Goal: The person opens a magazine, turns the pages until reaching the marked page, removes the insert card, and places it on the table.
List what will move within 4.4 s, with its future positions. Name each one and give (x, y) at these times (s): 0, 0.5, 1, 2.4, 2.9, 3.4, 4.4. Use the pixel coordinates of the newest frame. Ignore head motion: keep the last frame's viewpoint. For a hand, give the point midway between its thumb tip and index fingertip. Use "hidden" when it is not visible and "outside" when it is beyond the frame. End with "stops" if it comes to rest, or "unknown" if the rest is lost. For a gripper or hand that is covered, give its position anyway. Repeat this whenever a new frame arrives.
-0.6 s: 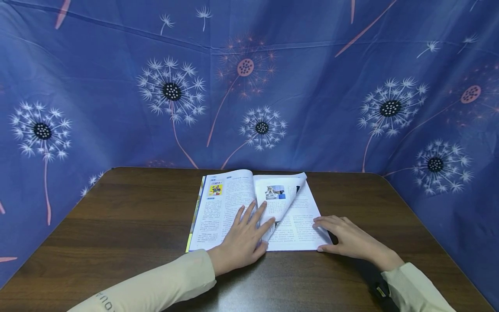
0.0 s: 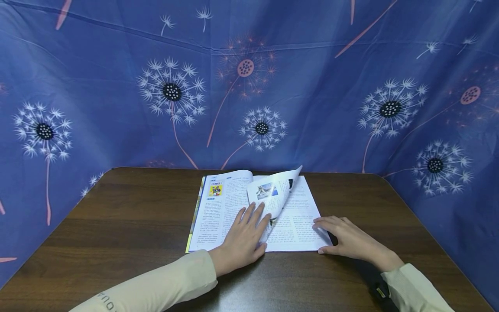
left hand: (274, 232) (272, 233) (267, 239) (269, 242) (270, 242) (272, 241) (272, 235)
right hand: (321, 242) (322, 241) (322, 242) (326, 233) (327, 228) (326, 227) (328, 218)

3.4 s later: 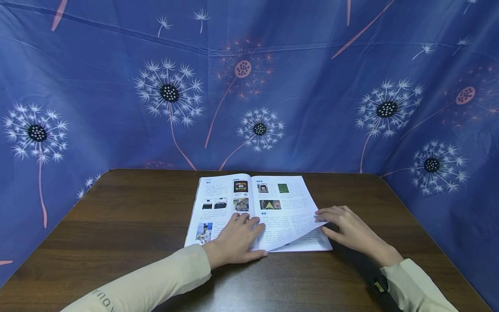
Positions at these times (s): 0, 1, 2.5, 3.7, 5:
right hand: (324, 227) (326, 218) (319, 239) (320, 243) (323, 242)

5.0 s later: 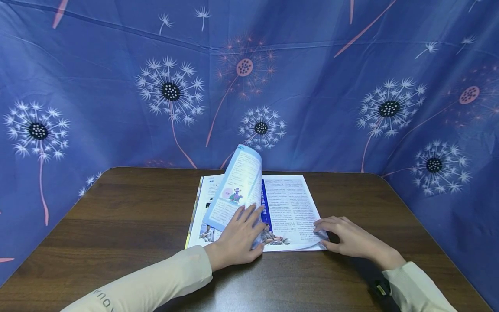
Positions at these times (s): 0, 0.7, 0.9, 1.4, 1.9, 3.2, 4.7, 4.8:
right hand: (324, 241) (324, 232) (324, 230) (323, 227) (325, 221) (321, 224) (319, 240) (319, 240)

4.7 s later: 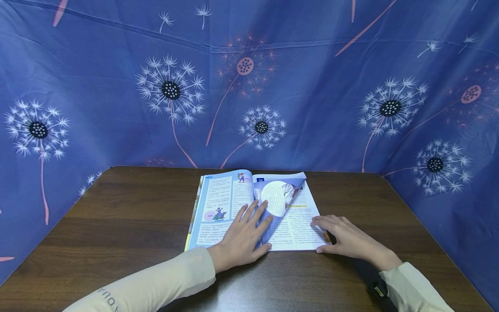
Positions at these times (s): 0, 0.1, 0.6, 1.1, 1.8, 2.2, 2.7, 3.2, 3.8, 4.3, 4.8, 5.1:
left hand: (277, 232) (276, 232) (274, 230) (271, 235) (267, 238) (269, 237) (274, 239) (275, 240) (274, 238) (273, 235) (276, 228) (276, 228)
right hand: (319, 240) (320, 240) (320, 240) (322, 241) (323, 242) (324, 241) (325, 233) (324, 226) (326, 222) (329, 214) (325, 221) (322, 226)

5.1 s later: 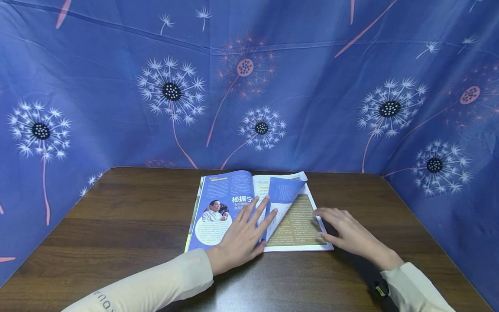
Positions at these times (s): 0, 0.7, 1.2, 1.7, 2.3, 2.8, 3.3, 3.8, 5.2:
left hand: (276, 228) (273, 231) (275, 233) (273, 233) (269, 237) (269, 239) (272, 241) (274, 242) (274, 238)
right hand: (322, 226) (319, 236) (320, 239) (320, 242) (320, 241) (322, 239) (322, 236) (322, 233) (325, 222)

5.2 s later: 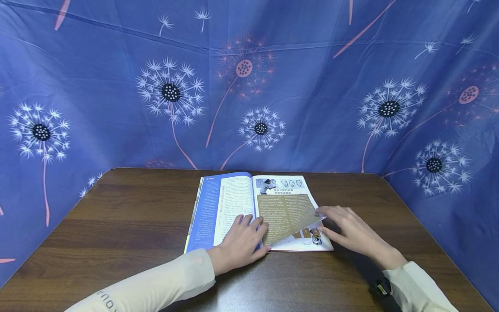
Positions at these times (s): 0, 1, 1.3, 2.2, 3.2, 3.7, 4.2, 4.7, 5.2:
right hand: (324, 222) (322, 225) (321, 232) (320, 238) (320, 240) (321, 240) (321, 241) (321, 240) (324, 237)

